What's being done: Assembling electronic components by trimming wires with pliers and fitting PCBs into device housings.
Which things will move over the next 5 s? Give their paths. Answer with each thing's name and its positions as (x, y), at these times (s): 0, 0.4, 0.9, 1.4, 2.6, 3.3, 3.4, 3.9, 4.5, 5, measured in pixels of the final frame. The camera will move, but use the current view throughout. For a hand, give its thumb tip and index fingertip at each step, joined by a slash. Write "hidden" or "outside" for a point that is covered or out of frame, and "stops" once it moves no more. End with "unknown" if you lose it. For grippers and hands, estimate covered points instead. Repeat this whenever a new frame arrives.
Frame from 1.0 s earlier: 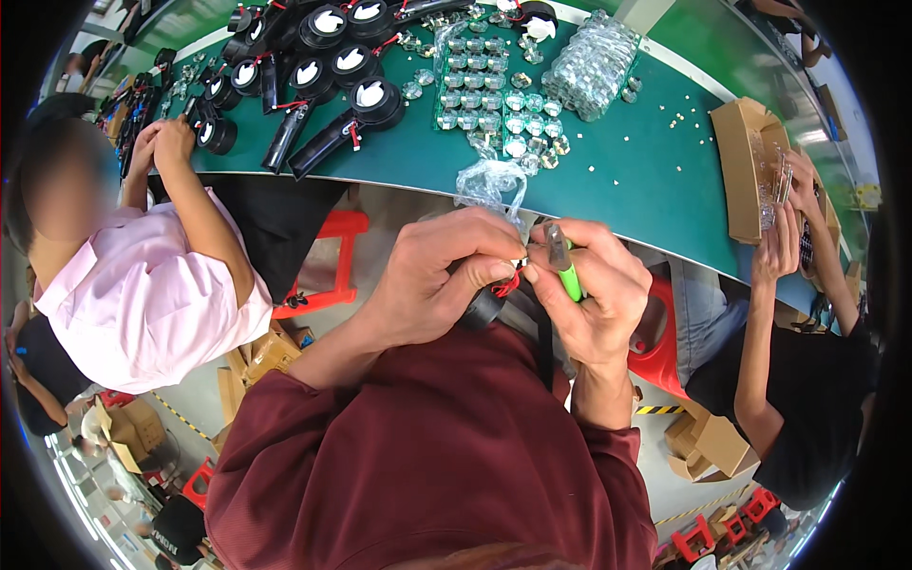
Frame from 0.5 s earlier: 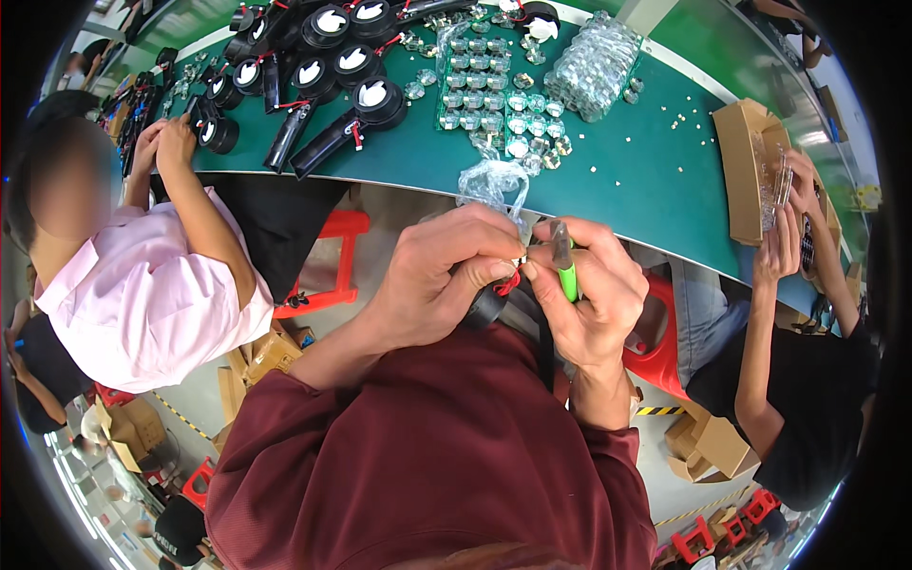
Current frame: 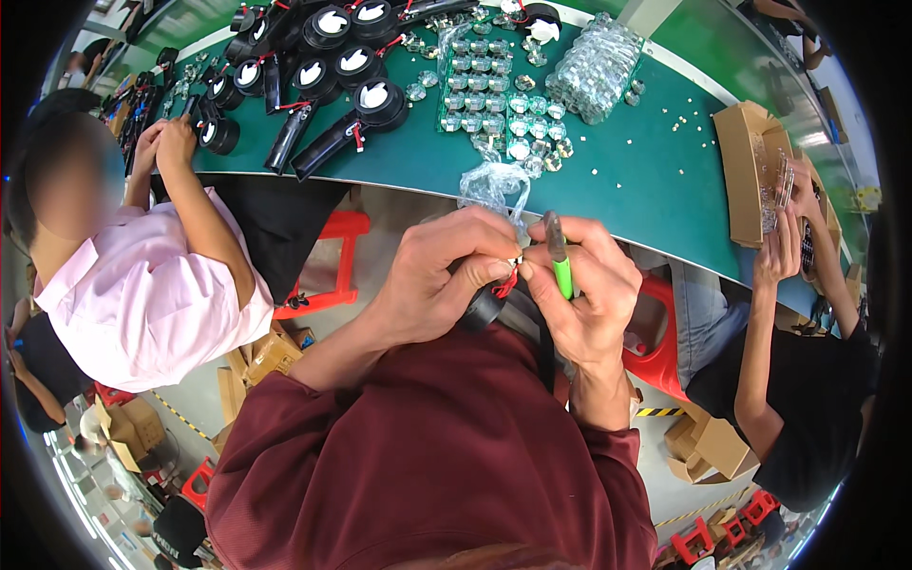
green-handled cutting pliers: (559, 254) (575, 249) (588, 258) (583, 266) (614, 288) (617, 290) (617, 293) (609, 258) (615, 263) (603, 260)
black device housing with red wires: (482, 304) (478, 304) (484, 310) (492, 315) (493, 319) (484, 321) (483, 321) (481, 312) (483, 312) (483, 319)
small circuit board: (520, 261) (510, 243) (522, 257) (530, 256) (554, 277) (545, 283) (545, 285) (535, 267) (535, 271) (526, 262)
left hand: (506, 263)/(509, 258) (485, 240)/(492, 231) (494, 254)/(508, 243) (504, 263)/(517, 250) (518, 280)/(534, 267) (506, 285)/(524, 273) (506, 284)/(524, 274) (502, 270)/(516, 251) (506, 269)/(521, 245) (507, 265)/(518, 245)
right hand: (526, 262)/(543, 251) (519, 257)/(540, 239) (524, 263)/(566, 265) (530, 266)/(569, 261) (542, 273)/(581, 265) (529, 284)/(561, 261) (528, 284)/(560, 260) (523, 280)/(549, 254) (530, 282)/(543, 258) (519, 278)/(539, 254)

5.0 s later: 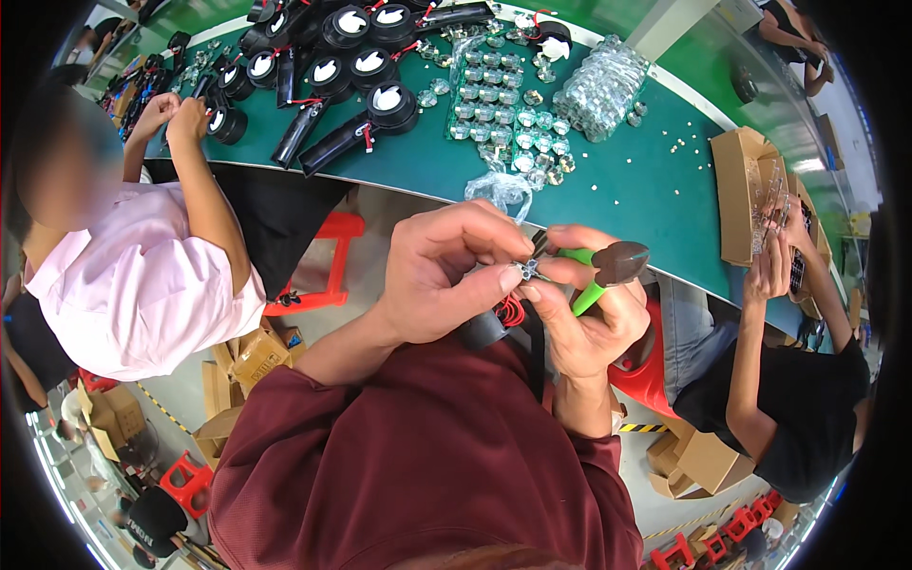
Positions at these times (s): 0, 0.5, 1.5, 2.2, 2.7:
green-handled cutting pliers: (601, 271) (591, 267) (613, 236) (685, 216) (663, 202)
black device housing with red wires: (484, 322) (482, 327) (470, 290) (380, 41) outside
small circuit board: (529, 269) (524, 276) (503, 220) outside hidden
left hand: (510, 271)/(523, 252) (502, 274)/(523, 262) (470, 208)/(487, 199) outside outside
right hand: (520, 285)/(541, 263) (519, 281)/(539, 262) (549, 257)/(559, 233) (655, 211)/(672, 194) (636, 214)/(656, 189)

